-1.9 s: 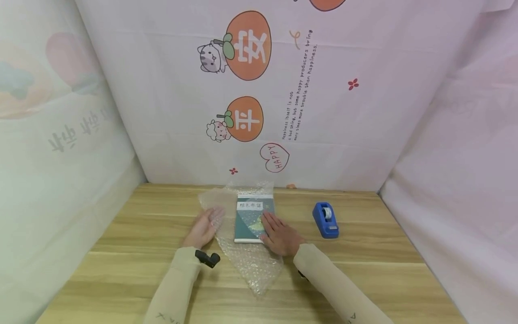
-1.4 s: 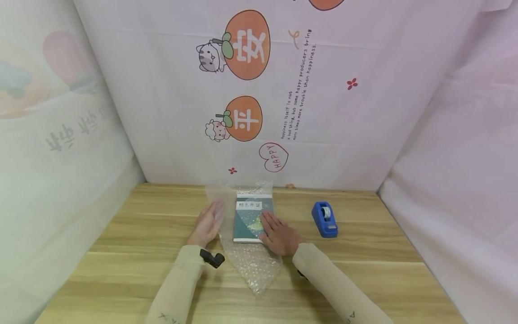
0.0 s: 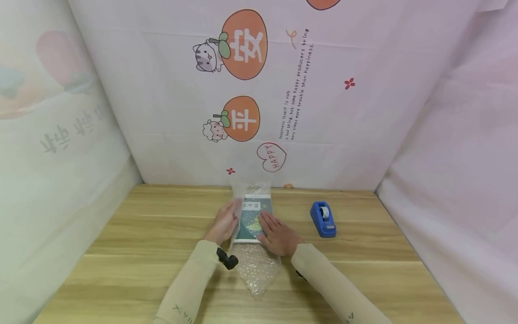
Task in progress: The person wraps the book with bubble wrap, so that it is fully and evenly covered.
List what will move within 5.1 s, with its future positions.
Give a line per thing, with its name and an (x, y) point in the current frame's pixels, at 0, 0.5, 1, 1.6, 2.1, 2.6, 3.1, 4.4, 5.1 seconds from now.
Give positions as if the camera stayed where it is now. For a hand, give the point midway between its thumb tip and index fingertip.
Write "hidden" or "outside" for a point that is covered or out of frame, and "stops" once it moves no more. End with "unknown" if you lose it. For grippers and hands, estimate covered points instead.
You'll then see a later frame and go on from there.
left hand: (244, 200) (251, 203) (259, 203) (259, 219) (259, 218) (259, 213) (251, 212) (256, 272) (261, 275)
right hand: (264, 226) (265, 225) (279, 209) (273, 208) (267, 214) unknown

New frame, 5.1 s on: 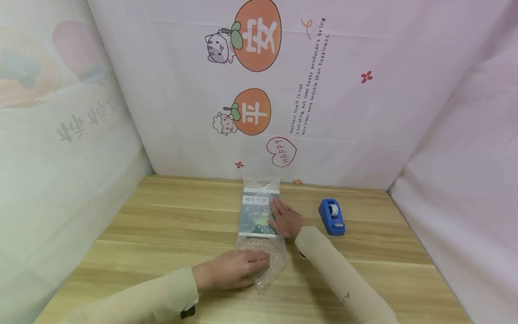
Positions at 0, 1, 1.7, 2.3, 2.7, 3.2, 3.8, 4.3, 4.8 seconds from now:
clear bubble wrap sheet: (261, 231) (261, 224) (262, 215) stops
left hand: (268, 271) (264, 257) (264, 227) (264, 207) (265, 205) (264, 207) (264, 207) (262, 202) (266, 227)
right hand: (275, 211) (274, 209) (277, 198) (278, 195) (277, 195) (273, 203) (274, 213) stops

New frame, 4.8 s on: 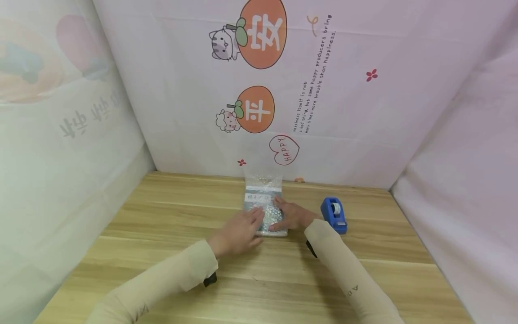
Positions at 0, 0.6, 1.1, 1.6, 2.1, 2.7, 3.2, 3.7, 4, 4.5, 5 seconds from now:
right hand: (276, 213) (276, 213) (276, 213) (276, 208) (279, 197) (283, 189) (287, 181) (284, 180) (286, 176) (273, 171) (266, 177)

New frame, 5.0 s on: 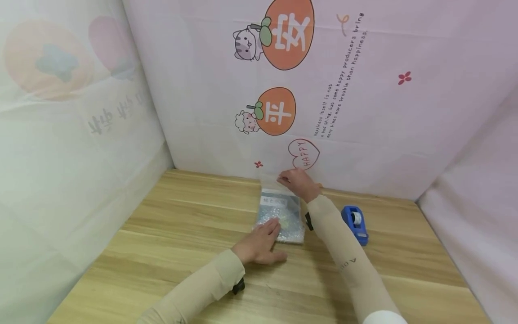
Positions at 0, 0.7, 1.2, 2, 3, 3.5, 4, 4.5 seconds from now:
right hand: (283, 181) (286, 194) (285, 204) (285, 214) (281, 225) (284, 225) (286, 224) (303, 209)

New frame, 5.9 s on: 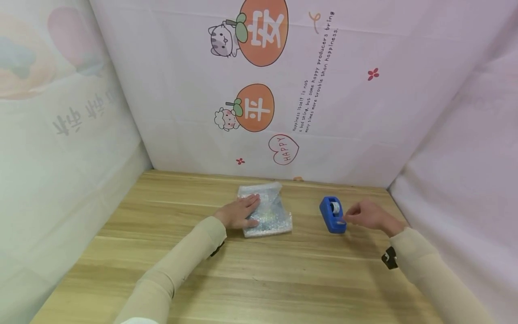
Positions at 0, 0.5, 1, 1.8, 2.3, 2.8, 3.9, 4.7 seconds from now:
piece of clear tape: hidden hidden hidden (340, 219) (340, 222) (342, 227) (343, 228) (344, 233)
right hand: (349, 220) (345, 223) (349, 224) (346, 223) (348, 226) (350, 232) stops

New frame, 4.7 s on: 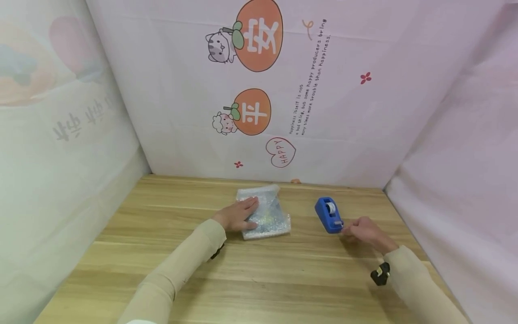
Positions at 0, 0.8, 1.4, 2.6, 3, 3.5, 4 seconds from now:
piece of clear tape: (342, 233) (326, 235) (280, 224) (262, 215) stops
right hand: (349, 234) (330, 236) (286, 222) (267, 214) (266, 214) (269, 215) (270, 214)

